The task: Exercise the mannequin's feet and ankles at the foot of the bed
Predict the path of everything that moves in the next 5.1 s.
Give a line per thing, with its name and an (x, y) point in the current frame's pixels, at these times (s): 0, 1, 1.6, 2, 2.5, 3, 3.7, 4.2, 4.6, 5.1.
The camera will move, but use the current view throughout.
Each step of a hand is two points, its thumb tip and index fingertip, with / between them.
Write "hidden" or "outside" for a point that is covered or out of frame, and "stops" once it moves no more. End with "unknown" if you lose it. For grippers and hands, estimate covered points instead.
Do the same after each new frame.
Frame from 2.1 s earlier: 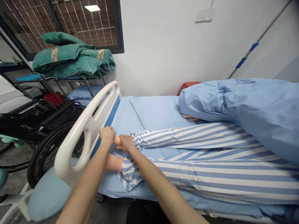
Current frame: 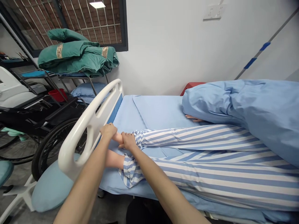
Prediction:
left hand: (113, 127)/(111, 127) (112, 129)/(113, 132) (114, 129)/(115, 131) (113, 129)/(114, 129) (114, 131)/(112, 126) (113, 130)/(112, 129) (114, 129)/(115, 130) (113, 130)/(115, 130) (117, 136)/(118, 135) (118, 134)/(119, 134)

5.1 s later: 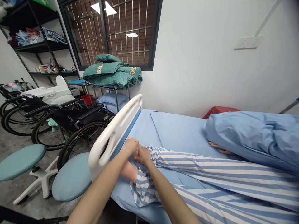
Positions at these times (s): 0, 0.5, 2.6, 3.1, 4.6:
left hand: (136, 145)/(137, 146) (136, 145)/(137, 145) (131, 143)/(128, 143) (127, 154)/(125, 154) (123, 152)/(122, 155)
right hand: (135, 159)/(138, 150) (134, 159)/(138, 150) (134, 160)/(138, 151) (137, 157)/(138, 152) (130, 183)/(132, 169)

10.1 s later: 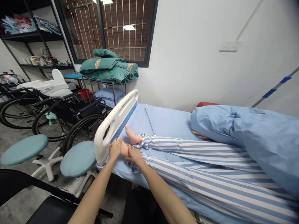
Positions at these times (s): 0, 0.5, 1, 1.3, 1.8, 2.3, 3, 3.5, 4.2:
left hand: (121, 138)/(120, 142) (115, 140)/(120, 143) (121, 141)/(120, 141) stops
right hand: (127, 159)/(129, 150) (133, 142)/(133, 138) unknown

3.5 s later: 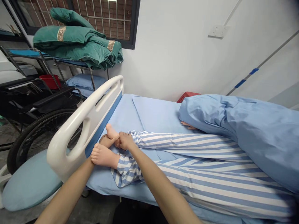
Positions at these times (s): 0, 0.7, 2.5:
mannequin's right foot: (112, 133) (113, 132) (116, 139)
left hand: (96, 149)/(99, 147) (96, 148)/(99, 146) (104, 160)/(101, 162)
right hand: (119, 144)/(120, 137) (118, 144)/(120, 137) (110, 173)/(110, 156)

